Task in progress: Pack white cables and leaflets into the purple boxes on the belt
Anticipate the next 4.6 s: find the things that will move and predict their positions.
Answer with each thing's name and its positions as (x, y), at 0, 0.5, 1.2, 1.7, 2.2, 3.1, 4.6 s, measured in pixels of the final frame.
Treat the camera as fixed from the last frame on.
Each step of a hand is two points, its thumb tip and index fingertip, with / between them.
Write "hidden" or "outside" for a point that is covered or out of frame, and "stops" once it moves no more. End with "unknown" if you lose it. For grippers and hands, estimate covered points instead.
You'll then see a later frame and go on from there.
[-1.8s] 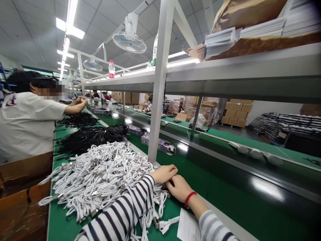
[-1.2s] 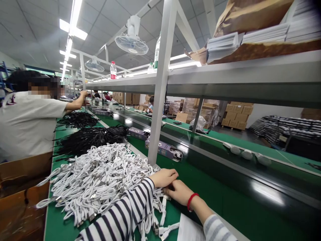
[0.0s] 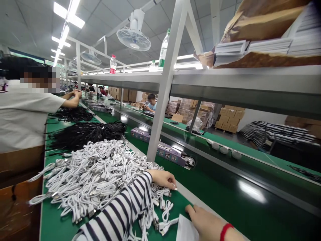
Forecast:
folded white leaflet: (188, 230) (199, 224) (205, 193) (199, 175) (209, 179) (202, 185) hidden
coiled white USB cable: (172, 187) (177, 173) (180, 190) (184, 180) (188, 171) hidden hidden
left hand: (176, 191)/(175, 188) (182, 170)/(179, 173) (196, 174)/(194, 184) (193, 170)/(190, 170) (188, 168)/(188, 166) (196, 186)/(195, 179) (199, 199)/(206, 199)
right hand: outside/(186, 214) (199, 219)/(196, 218) (203, 183)/(201, 182) (207, 179)/(204, 183) (212, 179)/(212, 179) (203, 189)/(202, 186) unknown

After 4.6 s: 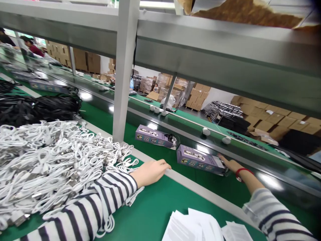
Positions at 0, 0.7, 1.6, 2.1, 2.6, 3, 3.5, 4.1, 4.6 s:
folded white leaflet: (182, 228) (182, 228) (182, 235) (207, 180) (227, 145) (214, 153) hidden hidden hidden
coiled white USB cable: (134, 195) (138, 191) (198, 149) (205, 149) hidden hidden hidden hidden hidden
purple product box: (153, 137) (153, 137) (170, 145) (178, 147) (183, 150) (194, 156) (201, 158) (211, 162) (219, 166)
left hand: (164, 171)/(171, 169) (157, 187)/(162, 172) (197, 152)/(196, 149) (204, 152)/(203, 152) (203, 151)/(207, 150) (178, 141)/(180, 141) (186, 148)/(185, 145) (196, 164)/(192, 150) (200, 171)/(199, 154)

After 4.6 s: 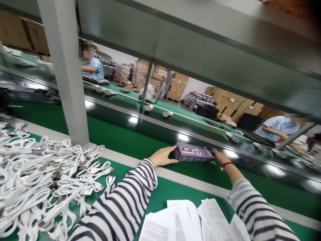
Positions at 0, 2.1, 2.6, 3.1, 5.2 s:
folded white leaflet: hidden hidden hidden (124, 237) (121, 218)
coiled white USB cable: hidden (108, 209) (108, 199) (111, 203) hidden
left hand: (178, 162)/(177, 145) (118, 229)/(130, 183) (111, 211)/(123, 203) (114, 217)/(120, 192) unknown
right hand: (213, 147)/(208, 152) outside unknown

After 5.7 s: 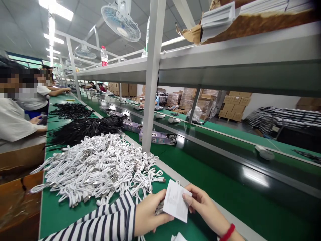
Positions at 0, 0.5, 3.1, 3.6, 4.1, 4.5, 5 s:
coiled white USB cable: (160, 208) (158, 200) hidden hidden hidden (169, 240) (171, 218)
purple product box: (159, 138) (159, 138) (183, 154) (190, 158) (196, 161) (202, 166) (201, 190)
left hand: (174, 217)/(177, 198) (174, 203)/(173, 202) unknown
right hand: (184, 194)/(183, 200) (184, 199)/(180, 198) (200, 152)/(205, 150) (211, 155)/(210, 150) (209, 160)/(218, 160) (220, 163)/(229, 160) (181, 204)/(175, 184)

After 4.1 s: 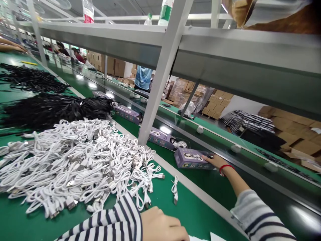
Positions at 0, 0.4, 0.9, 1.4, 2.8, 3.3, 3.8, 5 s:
folded white leaflet: hidden hidden hidden hidden outside outside (187, 239) hidden
coiled white USB cable: hidden outside (181, 222) (174, 198) outside (182, 228) (179, 223) (213, 176)
coiled white USB cable: (175, 189) (175, 189) (175, 188) (191, 161) hidden hidden hidden hidden
purple product box: (194, 159) (200, 163) (241, 208) (241, 208) (241, 208) (241, 208) (241, 208) hidden
purple product box: (159, 138) (159, 138) (159, 138) (159, 138) (159, 138) (159, 138) (159, 138) (238, 188)
left hand: outside outside (183, 229)/(188, 220) (174, 201)/(174, 199) outside (186, 238)/(176, 220) (171, 218)/(174, 217) (213, 179)/(215, 181)
right hand: (203, 156)/(208, 156) (213, 161)/(219, 157) (181, 201)/(175, 181) (199, 167)/(193, 161) outside (207, 240)/(197, 221) (202, 240)/(197, 219) (264, 190)/(267, 188)

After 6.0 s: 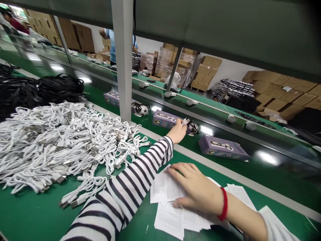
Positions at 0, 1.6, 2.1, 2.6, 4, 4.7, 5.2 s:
folded white leaflet: hidden (168, 187) (168, 187) (163, 185) (208, 134) hidden hidden
purple product box: (167, 120) (194, 130) (196, 132) (216, 140) stops
purple product box: (113, 98) (113, 98) (113, 98) (113, 98) (167, 121) (177, 126) (182, 127)
right hand: (172, 210)/(167, 174) (214, 128)/(218, 124) (209, 128)/(211, 133) (163, 192)/(171, 177) (215, 128)/(216, 128) (204, 126)/(207, 129) (194, 130)/(190, 129)

